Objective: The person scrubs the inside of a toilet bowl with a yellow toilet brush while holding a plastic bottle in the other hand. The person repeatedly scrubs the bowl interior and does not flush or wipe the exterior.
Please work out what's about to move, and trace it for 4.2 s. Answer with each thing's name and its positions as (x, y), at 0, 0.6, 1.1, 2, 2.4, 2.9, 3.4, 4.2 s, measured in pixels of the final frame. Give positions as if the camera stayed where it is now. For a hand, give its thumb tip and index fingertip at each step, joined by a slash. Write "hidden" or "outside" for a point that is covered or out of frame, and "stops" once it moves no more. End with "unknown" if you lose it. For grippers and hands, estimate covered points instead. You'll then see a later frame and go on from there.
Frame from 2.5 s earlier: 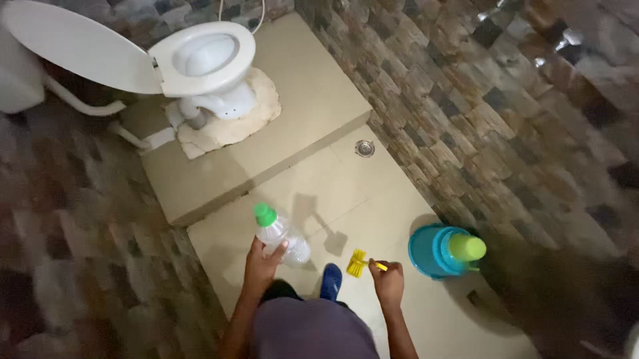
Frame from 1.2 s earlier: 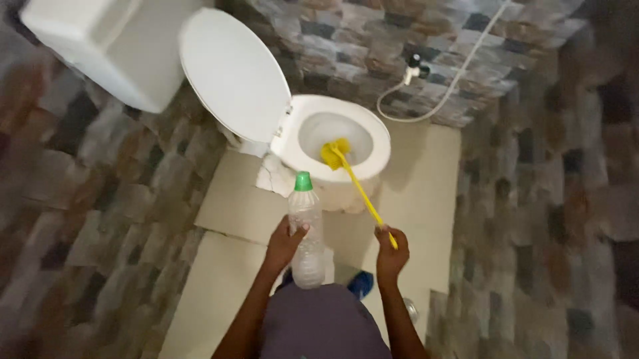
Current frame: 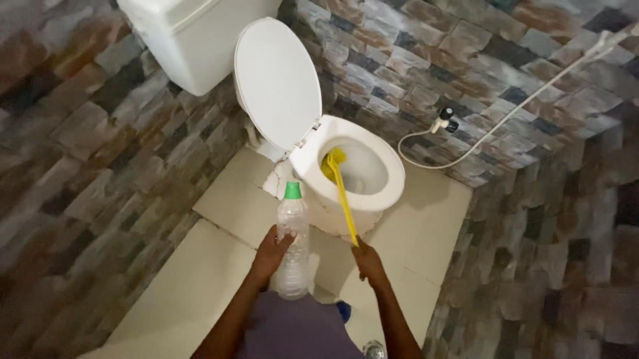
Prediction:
yellow toilet brush: (343, 196) (363, 196) (347, 195) (346, 192) (363, 169) (409, 230) (406, 213) (326, 188)
clear plastic bottle with green cap: (293, 242) (296, 244) (287, 241) (287, 240) (294, 235) (312, 238) (314, 242) (285, 233)
left hand: (294, 232)/(292, 228) (298, 236)/(293, 228) (289, 232)/(286, 231) (288, 231)/(282, 226) (296, 228)/(288, 223) (316, 231)/(309, 224) (318, 235)/(311, 228) (287, 227)/(278, 225)
right hand: (353, 250)/(358, 239) (350, 243)/(353, 237) (354, 249)/(357, 236) (358, 263)/(362, 266) (361, 232)/(365, 237) (389, 306)/(391, 311) (388, 274)/(392, 285) (338, 255)/(347, 259)

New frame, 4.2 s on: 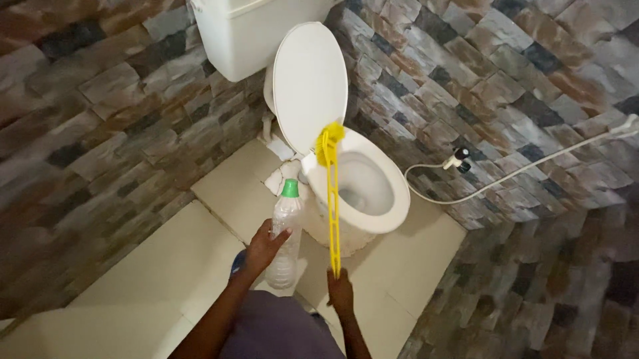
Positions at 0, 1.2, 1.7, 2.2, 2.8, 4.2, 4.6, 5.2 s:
yellow toilet brush: (332, 199) (330, 209) (353, 283) (404, 238) (351, 178) (392, 214) (349, 179) (338, 258)
clear plastic bottle with green cap: (286, 236) (299, 240) (322, 236) (321, 239) (292, 242) (313, 244) (296, 237) (307, 244)
left hand: (290, 230)/(280, 226) (300, 237)/(288, 227) (328, 235)/(320, 224) (326, 238)/(317, 225) (296, 239)/(288, 227) (320, 241)/(313, 228) (300, 233)/(291, 222) (312, 242)/(304, 238)
right hand: (329, 269)/(336, 275) (327, 289)/(340, 271) outside (368, 300)/(375, 298) (346, 240)/(357, 236) (368, 275)/(380, 272) (340, 242)/(352, 239) (334, 352)/(346, 348)

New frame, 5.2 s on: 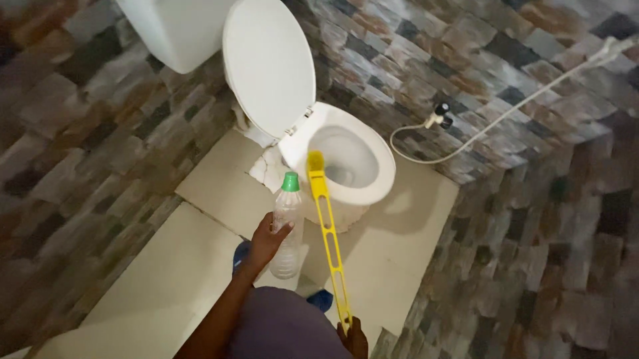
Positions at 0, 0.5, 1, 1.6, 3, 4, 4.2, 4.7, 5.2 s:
yellow toilet brush: (329, 233) (383, 235) (347, 160) (382, 188) (314, 174) (383, 235) (382, 230) (371, 181) (335, 164)
clear plastic bottle with green cap: (288, 226) (292, 232) (280, 226) (290, 226) (273, 221) (305, 225) (312, 218) (309, 216) (296, 212)
left hand: (292, 224)/(284, 221) (299, 230)/(290, 219) (285, 221)/(278, 212) (295, 222)/(285, 213) (276, 216)/(269, 209) (311, 225)/(295, 211) (319, 219)/(303, 204) (316, 219)/(305, 207) (304, 212)/(291, 199)
right hand: (338, 323)/(349, 317) (360, 318)/(368, 318) (344, 224)/(354, 223) (369, 251)/(376, 258) (323, 245)/(333, 241) (375, 322)/(374, 313) (374, 317)/(381, 315) (359, 243)/(369, 243) (338, 247)/(346, 243)

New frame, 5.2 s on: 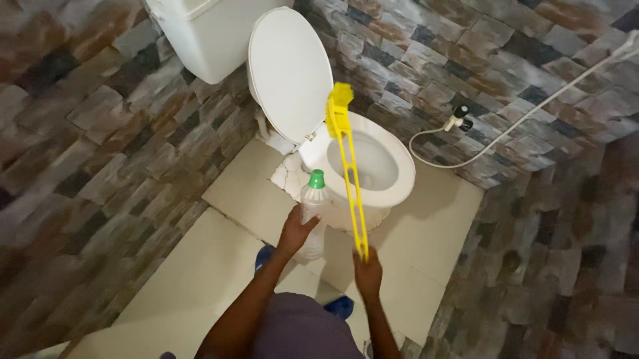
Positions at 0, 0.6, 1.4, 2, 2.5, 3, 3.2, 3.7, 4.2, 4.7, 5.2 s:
yellow toilet brush: (350, 170) (371, 215) (370, 213) (357, 194) (359, 196) (357, 195) (356, 189) (350, 188) (359, 186) (351, 189) (359, 188)
clear plastic bottle with green cap: (313, 216) (323, 226) (350, 207) (330, 214) (323, 213) (316, 216) (318, 220) (315, 220) (314, 221) (308, 222) (303, 220)
left hand: (320, 216)/(308, 204) (330, 222)/(321, 215) (357, 201)/(348, 198) (338, 206)/(328, 207) (329, 205)/(318, 203) (323, 208)/(313, 207) (325, 213)/(315, 210) (323, 213)/(313, 210) (322, 214)/(311, 213) (315, 213)/(306, 211) (309, 210)/(299, 208)
right hand: (354, 251)/(362, 248) (361, 285)/(368, 298) (361, 279)/(367, 284) (358, 234)/(362, 239) (360, 232)/(363, 237) (360, 232)/(361, 239) (357, 226)/(361, 232) (359, 226)/(363, 231) (361, 228)/(367, 233) (362, 230)/(368, 234) (368, 233)/(376, 236)

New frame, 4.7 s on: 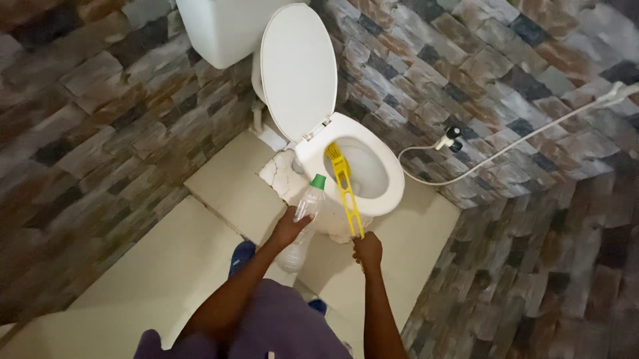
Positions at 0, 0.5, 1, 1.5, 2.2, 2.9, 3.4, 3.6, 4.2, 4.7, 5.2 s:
yellow toilet brush: (347, 195) (354, 196) (347, 189) (347, 193) (353, 197) (361, 211) (359, 218) stops
clear plastic bottle with green cap: (303, 223) (298, 221) (299, 223) (295, 219) (294, 222) (297, 220) (292, 227) (291, 227) (293, 233) stops
left hand: (311, 215)/(301, 212) (306, 212)/(295, 208) (308, 214)/(298, 207) (304, 211)/(292, 205) (303, 213)/(290, 207) (306, 212)/(296, 209) (301, 217)/(289, 216) (300, 219)/(289, 218) (301, 224)/(290, 222) stops
right hand: (353, 237)/(359, 242) (358, 241)/(366, 245) (352, 235)/(356, 240) (349, 229)/(350, 236) (354, 226)/(349, 232) (357, 241)/(350, 246) (351, 256)/(346, 260) (350, 256)/(344, 261) (353, 256)/(341, 262) (354, 257)/(343, 264) (356, 256)/(350, 266)

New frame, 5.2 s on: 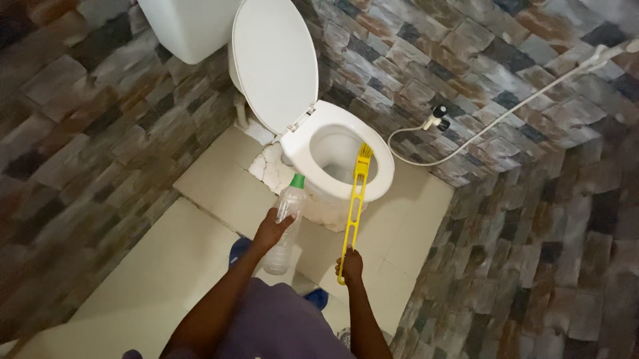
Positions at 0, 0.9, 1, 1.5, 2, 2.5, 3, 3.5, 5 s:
yellow toilet brush: (354, 207) (356, 200) (356, 198) (353, 203) (343, 212) (345, 220) (344, 203) (333, 199) (334, 208)
right hand: (351, 243)/(346, 253) (354, 237)/(351, 246) (355, 236)/(351, 245) (351, 240)/(346, 249) (336, 247)/(325, 254) (339, 263)/(332, 275) (342, 245)/(341, 255) (339, 255)/(343, 261) (335, 276)/(346, 257)

